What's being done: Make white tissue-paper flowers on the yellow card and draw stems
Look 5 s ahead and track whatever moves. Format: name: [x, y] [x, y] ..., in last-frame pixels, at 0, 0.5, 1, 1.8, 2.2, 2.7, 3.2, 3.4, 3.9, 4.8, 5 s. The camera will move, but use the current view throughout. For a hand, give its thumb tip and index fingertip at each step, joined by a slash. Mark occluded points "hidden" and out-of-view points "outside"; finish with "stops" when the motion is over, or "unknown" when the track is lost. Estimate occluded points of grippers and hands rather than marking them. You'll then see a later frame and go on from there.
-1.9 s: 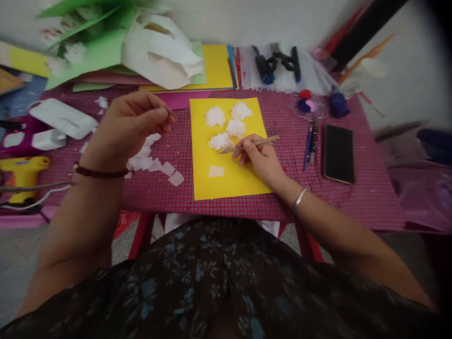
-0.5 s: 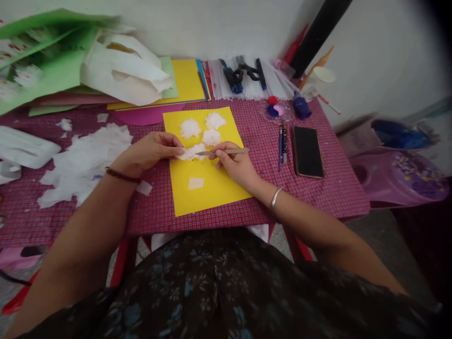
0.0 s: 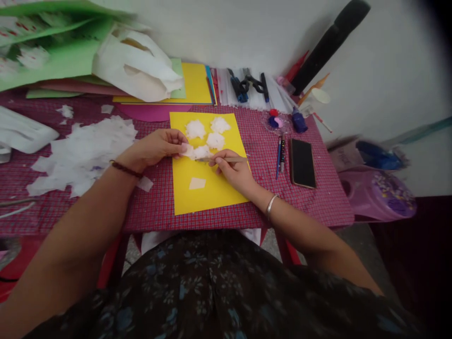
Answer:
flat wooden stick: [222, 159] [225, 154] [235, 153] [243, 145] [242, 146] [243, 145] [246, 145] [244, 145] [237, 151] [228, 156] [229, 154]
white tissue-paper square: [188, 151] [194, 161] [200, 153] hidden hidden hidden hidden hidden hidden hidden hidden
white tissue-paper square: hidden hidden hidden [213, 166] [213, 166] [213, 166] [214, 165] [214, 163] [215, 156] [188, 147] [192, 156]
left hand: [188, 152]/[185, 148] [193, 160]/[192, 160] [199, 157]/[194, 156] [203, 175]/[209, 174] [198, 157]/[197, 162] [202, 162]/[201, 168] [205, 170]/[206, 173] [207, 167]/[206, 172] [209, 156]/[204, 156] [188, 147]/[179, 145] [187, 155]/[182, 153]
right hand: [212, 157]/[213, 163] [215, 150]/[216, 155] [224, 147]/[224, 153] [235, 133]/[233, 144] [233, 136]/[231, 146] [232, 135]/[230, 145] [233, 136]/[233, 144] [232, 135]/[232, 145] [224, 148]/[229, 152] [217, 150]/[214, 159] [217, 149]/[214, 155]

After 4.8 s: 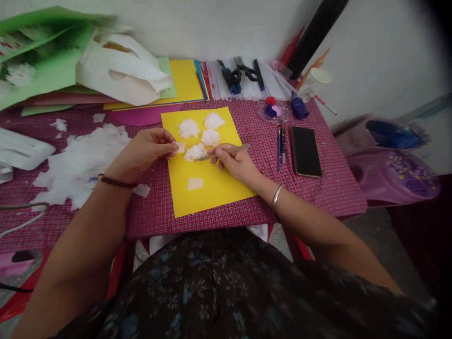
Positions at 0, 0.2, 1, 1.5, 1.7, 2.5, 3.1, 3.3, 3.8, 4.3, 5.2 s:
flat wooden stick: [223, 153] [224, 151] [227, 152] [214, 166] [210, 172] [223, 156] [218, 155] [218, 155] [226, 153] [218, 162] [210, 183]
white tissue-paper square: [180, 148] [186, 157] [196, 159] [193, 157] [192, 156] hidden hidden hidden hidden hidden hidden
white tissue-paper square: [195, 184] [195, 184] [195, 184] [195, 184] [195, 184] [197, 179] [183, 158] [185, 161] [194, 160] [194, 162] hidden
left hand: [182, 147]/[173, 146] [182, 156]/[176, 154] [196, 158]/[190, 158] [192, 153]/[188, 156] [190, 153]/[187, 155] [194, 180]/[185, 180] [184, 163]/[182, 164] [185, 164]/[186, 164] [193, 164]/[189, 156] [191, 159]/[188, 155] [188, 150]/[185, 151]
right hand: [211, 147]/[209, 157] [212, 147]/[209, 153] [215, 146]/[213, 154] [209, 165]/[203, 170] [209, 174]/[204, 178] [210, 154]/[209, 163] [208, 155]/[203, 158] [208, 154]/[203, 157] [215, 150]/[209, 156] [209, 162]/[203, 166] [206, 178]/[203, 181]

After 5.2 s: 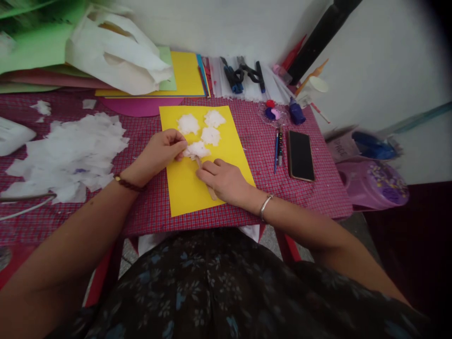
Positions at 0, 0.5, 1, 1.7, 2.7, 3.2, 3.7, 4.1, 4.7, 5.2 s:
flat wooden stick: [207, 181] [221, 170] [203, 171] [214, 160] [223, 149] [224, 150] [228, 148] [221, 158] [216, 167] [227, 151]
white tissue-paper square: [138, 185] [138, 185] [138, 185] [138, 185] [138, 185] [136, 188] [155, 162] [170, 141] [169, 138] [187, 161]
left hand: [186, 145]/[184, 147] [183, 146]/[181, 144] [189, 150]/[190, 142] [190, 148]/[189, 144] [173, 130]/[175, 125] [140, 184]/[139, 175] unknown
right hand: [204, 176]/[200, 179] [210, 169]/[201, 170] [203, 175]/[194, 174] [205, 160]/[197, 162] [214, 144]/[208, 149] [213, 144]/[210, 149] [218, 144]/[213, 149] [211, 157]/[204, 160] [209, 166]/[199, 165] [216, 147]/[211, 153]

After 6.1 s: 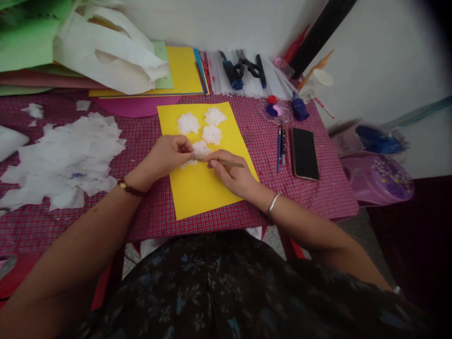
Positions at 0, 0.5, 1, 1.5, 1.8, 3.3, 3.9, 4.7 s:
flat wooden stick: [220, 163] [210, 179] [235, 151] [244, 140] [230, 157] [240, 142] [235, 147] [234, 145]
white tissue-paper square: hidden hidden [171, 155] hidden hidden [157, 145] stops
left hand: [194, 155]/[190, 156] [190, 162]/[183, 161] [174, 157]/[169, 155] [191, 147]/[191, 145] [194, 153]/[197, 148] [187, 154]/[197, 151] [188, 154]/[194, 160] [190, 148]/[196, 145]
right hand: [209, 162]/[202, 164] [209, 177]/[202, 181] [224, 147]/[217, 154] [236, 132]/[228, 142] [219, 154]/[213, 160] [229, 131]/[228, 145] [222, 141]/[222, 151] [221, 136]/[222, 148]

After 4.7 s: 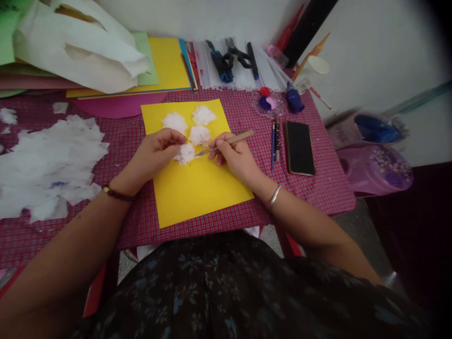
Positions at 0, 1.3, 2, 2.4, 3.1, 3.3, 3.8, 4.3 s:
flat wooden stick: [224, 143] [216, 143] [226, 140] [220, 143] [218, 146] [215, 147] [219, 144] [220, 143]
left hand: [178, 149]/[184, 145] [186, 172]/[188, 177] [172, 156]/[174, 163] [172, 154]/[173, 159] [165, 164]/[176, 169] [138, 148]/[139, 153] [146, 147]/[135, 154] [164, 134]/[159, 137]
right hand: [210, 135]/[212, 147] [209, 138]/[204, 143] [224, 130]/[218, 142] [218, 134]/[213, 148] [215, 136]/[210, 150] [213, 140]/[209, 153] [220, 137]/[213, 148] [219, 134]/[215, 149]

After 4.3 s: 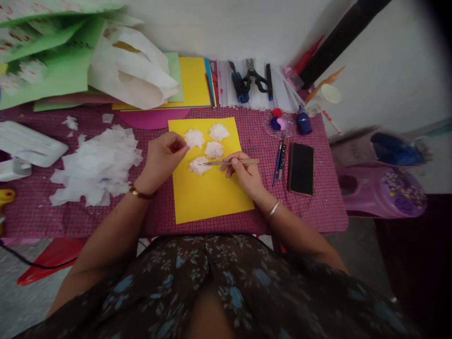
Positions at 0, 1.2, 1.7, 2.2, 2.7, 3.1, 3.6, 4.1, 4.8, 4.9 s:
flat wooden stick: [231, 162] [233, 157] [233, 158] [233, 158] [232, 161] [232, 163] [227, 167] [228, 164] [225, 166] [222, 167]
white tissue-paper square: hidden [200, 162] [189, 156] [192, 157] [194, 156] [189, 154] [199, 165] [200, 165] hidden hidden
left hand: [186, 147]/[181, 150] [197, 164]/[197, 171] [186, 157]/[182, 154] [190, 159]/[188, 152] [190, 159]/[195, 155] [188, 156]/[184, 158] [192, 165]/[193, 172] [194, 165]/[194, 171] [192, 163]/[191, 168] [188, 159]/[189, 163]
right hand: [231, 156]/[226, 165] [233, 150]/[226, 159] [231, 151]/[225, 160] [232, 153]/[226, 161] [231, 155]/[224, 161] [230, 159]/[222, 164] [225, 165]/[218, 172] [224, 161]/[216, 169] [219, 164]/[212, 170] [215, 166]/[209, 171]

